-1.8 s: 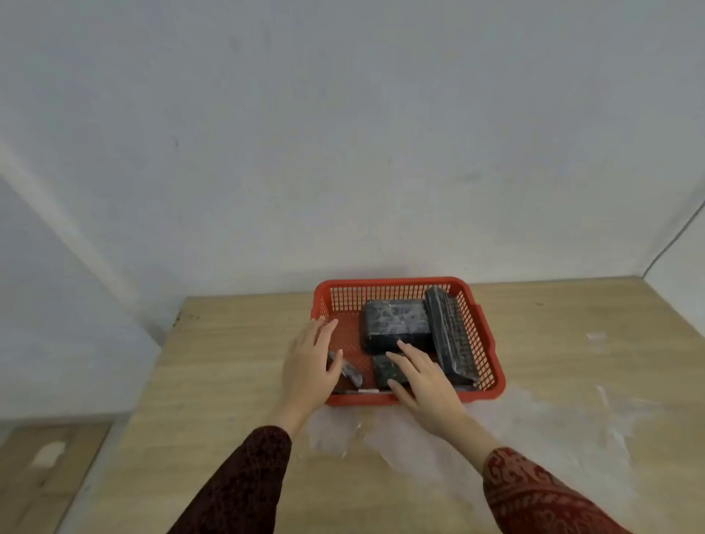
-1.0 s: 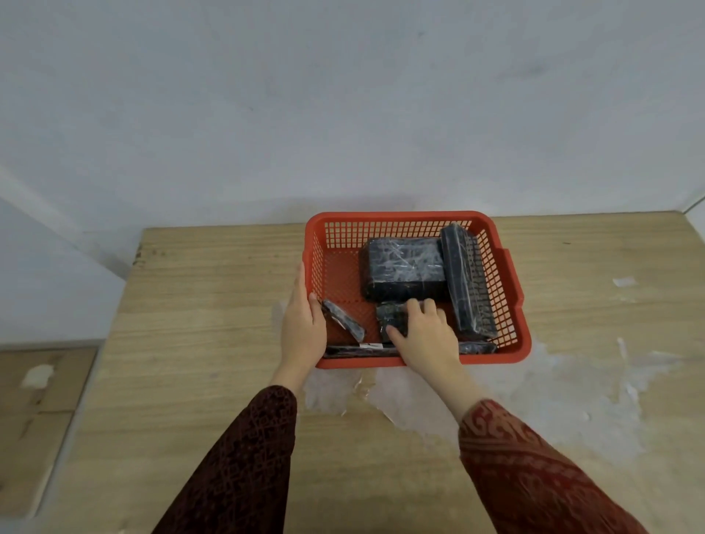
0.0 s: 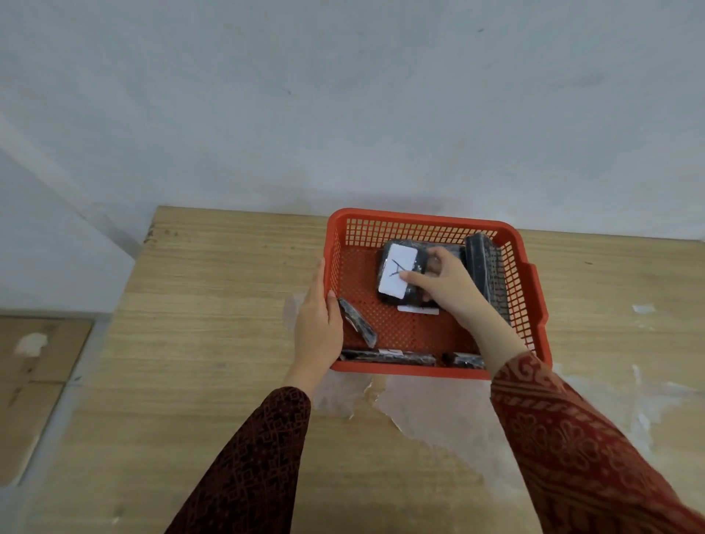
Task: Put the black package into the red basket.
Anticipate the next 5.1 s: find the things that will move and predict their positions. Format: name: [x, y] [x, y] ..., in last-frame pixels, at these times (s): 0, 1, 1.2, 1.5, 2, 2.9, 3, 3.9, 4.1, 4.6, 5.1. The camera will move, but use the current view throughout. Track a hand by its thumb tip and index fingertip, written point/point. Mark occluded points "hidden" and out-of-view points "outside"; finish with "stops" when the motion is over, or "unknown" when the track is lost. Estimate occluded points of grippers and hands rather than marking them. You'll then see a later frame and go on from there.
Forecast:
small square black package: [402, 273] [359, 262] [358, 259] [360, 258] stops
short slim black package: [358, 323] [358, 323] [358, 323] [358, 323] [357, 300] [358, 274] [360, 283] [360, 279] stops
right hand: [400, 274]/[411, 260] [358, 275]/[348, 256] [360, 268]/[351, 251] [355, 285]/[353, 264] [366, 304]/[369, 288] [367, 270]/[367, 263] [368, 278]/[371, 270] [382, 274]/[375, 275] [380, 286]/[373, 283] [394, 359]/[385, 345] [392, 360]/[383, 340]

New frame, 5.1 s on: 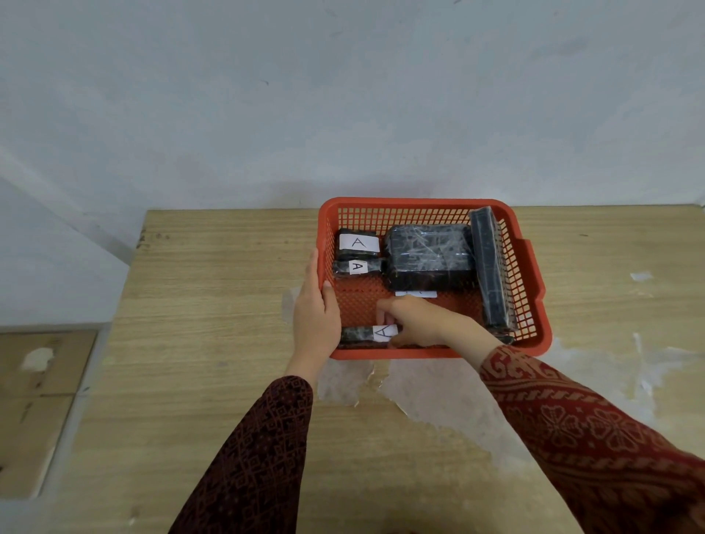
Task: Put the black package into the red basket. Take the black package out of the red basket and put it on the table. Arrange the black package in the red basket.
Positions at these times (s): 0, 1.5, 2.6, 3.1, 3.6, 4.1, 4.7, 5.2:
long flat black box package: [491, 271] [515, 254] [603, 354] [593, 343] stops
small oblong black package: hidden [467, 336] [467, 336] [472, 339] [471, 326] [405, 308] [365, 314] [375, 317]
left hand: [328, 282]/[315, 248] [458, 355]/[459, 346] [472, 354]/[457, 357] [352, 299]/[345, 277] [344, 295]/[341, 274] [340, 294]/[335, 271] [333, 294]/[328, 268] [340, 295]/[344, 290]
right hand: [393, 346]/[382, 327] [518, 302]/[541, 255] [588, 351]/[584, 330] [462, 344]/[462, 332] [467, 319]/[468, 325] [404, 327]/[402, 306] [371, 326]/[367, 315] [463, 302]/[463, 288]

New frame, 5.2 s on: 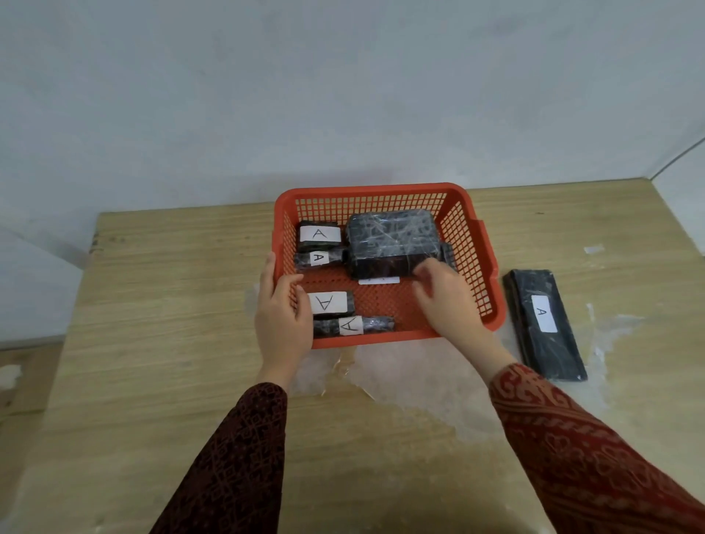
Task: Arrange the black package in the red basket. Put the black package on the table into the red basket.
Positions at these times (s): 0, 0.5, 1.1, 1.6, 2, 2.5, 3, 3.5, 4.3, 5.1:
long flat black box package: [544, 322] [544, 322] [544, 322] [544, 322] [544, 322] [544, 322] [544, 322] [544, 322] [544, 322] [586, 318]
tiny black package: [447, 257] [400, 262] [334, 270] [319, 284] stops
large black box package: [393, 242] [393, 242] [393, 242] [393, 242] [393, 242] [408, 240] [411, 254] [414, 243] [420, 233] [427, 240]
left hand: [298, 287]/[302, 281] [298, 288]/[304, 282] [299, 288]/[306, 284] [300, 286]/[305, 282] [325, 289]/[321, 265] [374, 249]/[359, 237] [382, 250]/[367, 237] [404, 273]/[403, 228] [425, 255]/[414, 230] [568, 295]/[550, 256]
right hand: [421, 285]/[421, 271] [462, 267]/[454, 254] [345, 267]/[341, 258] [343, 284]/[332, 276] [389, 269]/[384, 248] [429, 282]/[454, 225] [445, 244]/[462, 219] [429, 272]/[435, 238] [470, 279]/[464, 264] [580, 364]/[608, 348]

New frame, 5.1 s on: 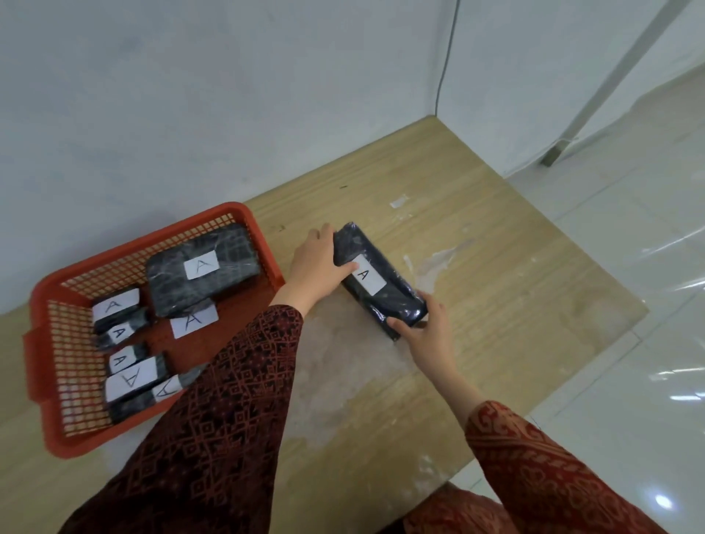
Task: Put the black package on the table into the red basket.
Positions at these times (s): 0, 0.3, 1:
long flat black box package: [377, 280] [312, 241] [209, 327]
left hand: [357, 264]/[333, 233] [268, 235]/[229, 220] [187, 347]/[172, 349]
right hand: [388, 323]/[412, 295] [345, 272]/[373, 232] [272, 319]/[249, 294]

